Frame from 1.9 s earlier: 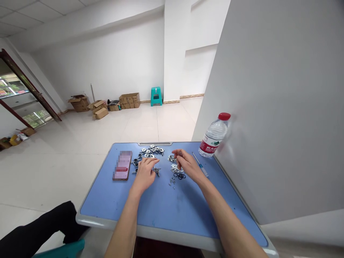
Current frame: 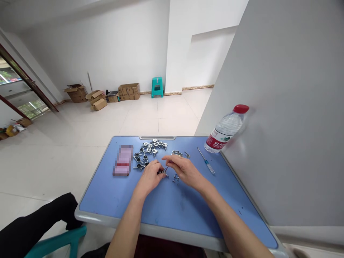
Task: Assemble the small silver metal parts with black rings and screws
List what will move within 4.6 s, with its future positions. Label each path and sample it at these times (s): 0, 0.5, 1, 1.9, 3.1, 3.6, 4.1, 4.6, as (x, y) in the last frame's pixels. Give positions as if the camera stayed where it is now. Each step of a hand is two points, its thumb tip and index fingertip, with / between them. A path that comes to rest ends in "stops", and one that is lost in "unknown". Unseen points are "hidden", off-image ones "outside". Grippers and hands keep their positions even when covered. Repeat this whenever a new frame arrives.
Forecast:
right hand: (168, 163)/(160, 161) (167, 162)/(163, 152) (165, 165)/(160, 166) (166, 163)/(162, 162) (166, 162)/(159, 157) (166, 162)/(159, 154) (168, 162)/(160, 156) (168, 160)/(163, 152)

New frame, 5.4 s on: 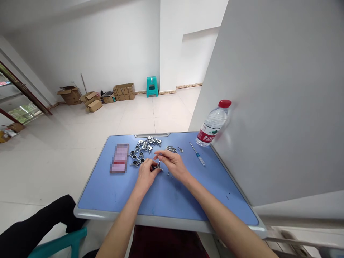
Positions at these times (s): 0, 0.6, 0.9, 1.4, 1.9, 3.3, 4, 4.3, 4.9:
right hand: (159, 156)/(154, 155) (161, 155)/(153, 148) (162, 156)/(154, 146) (161, 157)/(154, 148) (161, 158)/(152, 148) (157, 161)/(148, 156) (156, 156)/(149, 150) (154, 157)/(148, 153) (157, 156)/(149, 149)

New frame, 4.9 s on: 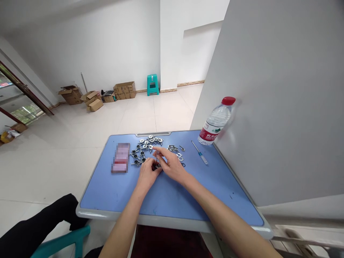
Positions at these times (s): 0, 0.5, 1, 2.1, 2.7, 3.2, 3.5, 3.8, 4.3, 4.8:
small metal hex key: (157, 160) hidden hidden (162, 161) (160, 161) (161, 162) (161, 161) (161, 161) (162, 165) hidden
right hand: (158, 156)/(150, 149) (157, 157)/(150, 150) (158, 157)/(150, 151) (164, 153)/(158, 149) (160, 156)/(155, 151) (162, 156)/(154, 150) (162, 156)/(155, 149) (164, 155)/(157, 148) (165, 165)/(162, 166) (163, 164)/(162, 166)

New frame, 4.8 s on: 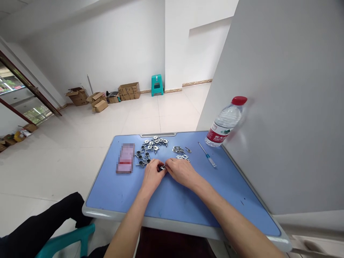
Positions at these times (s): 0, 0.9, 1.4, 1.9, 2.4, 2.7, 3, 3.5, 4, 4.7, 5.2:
silver cover plate: (162, 167) (164, 167) (164, 167) (164, 166) (164, 166) (164, 166) (164, 166) (163, 164) (163, 162) (180, 156) hidden
left hand: (164, 169)/(164, 169) (164, 170)/(165, 168) (161, 170)/(162, 171) (162, 169)/(163, 169) (164, 169)/(165, 167) (164, 169)/(165, 167) (164, 169)/(165, 166) (164, 165)/(165, 167) (164, 168)/(163, 160) (164, 168)/(164, 167) (163, 170)/(163, 167)
right hand: (169, 165)/(168, 167) (181, 168)/(179, 172) (163, 165)/(162, 168) (165, 164)/(164, 167) (182, 168)/(179, 172) (182, 168)/(179, 172) (176, 164)/(173, 165) (168, 164)/(167, 166) (171, 162)/(167, 164) (185, 154)/(183, 158) (175, 160)/(169, 157)

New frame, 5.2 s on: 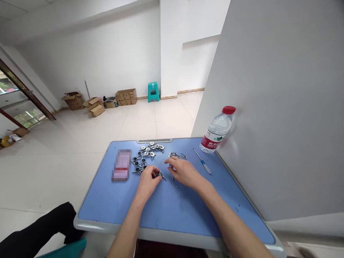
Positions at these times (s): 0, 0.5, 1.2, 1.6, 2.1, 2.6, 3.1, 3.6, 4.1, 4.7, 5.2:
small metal hex key: (168, 168) (163, 170) (162, 172) (161, 173) (161, 172) hidden hidden hidden hidden (163, 171) hidden
black ring: (160, 173) (160, 174) hidden hidden hidden (160, 173) (159, 174) (159, 174) (160, 174) (164, 169) (183, 169)
right hand: (171, 167)/(165, 164) (166, 168)/(162, 167) (165, 173)/(161, 174) (164, 173)/(161, 173) (163, 172)/(161, 173) (164, 172)/(162, 174) (162, 175)/(160, 174) (163, 174)/(160, 174) (163, 176)/(162, 174) (168, 167)/(165, 169) (185, 169)/(185, 175)

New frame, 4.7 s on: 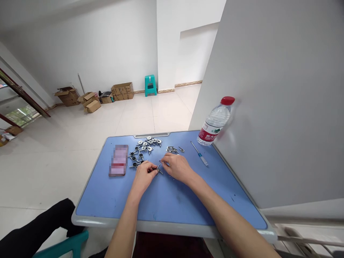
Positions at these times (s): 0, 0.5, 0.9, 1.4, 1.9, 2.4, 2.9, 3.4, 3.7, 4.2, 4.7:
silver metal part with black round center: (157, 170) (157, 170) (157, 170) (157, 171) (157, 170) (156, 170) (156, 168) (139, 161) (137, 161) hidden hidden
black ring: (161, 163) (180, 162) (181, 166) hidden hidden hidden hidden hidden hidden hidden hidden
silver metal part with cover plate: hidden hidden hidden hidden hidden hidden hidden hidden hidden (145, 145) (162, 158)
left hand: (156, 171)/(159, 170) (156, 171)/(159, 170) (156, 170)/(159, 170) (157, 168)/(160, 168) (153, 163)/(154, 160) (159, 174)/(161, 164) (157, 172)/(161, 166) (138, 160)/(139, 155) (138, 161)/(140, 157) (146, 152)/(154, 150) (155, 162)/(160, 161)
right hand: (165, 161)/(162, 163) (182, 163)/(182, 168) (183, 163)/(186, 169) (168, 162)/(165, 164) (165, 159)/(162, 160) (171, 151)/(169, 153) (173, 149)/(171, 150) (174, 148)/(171, 150) (174, 149)/(170, 150) (172, 148)/(169, 150) (174, 144)/(170, 145)

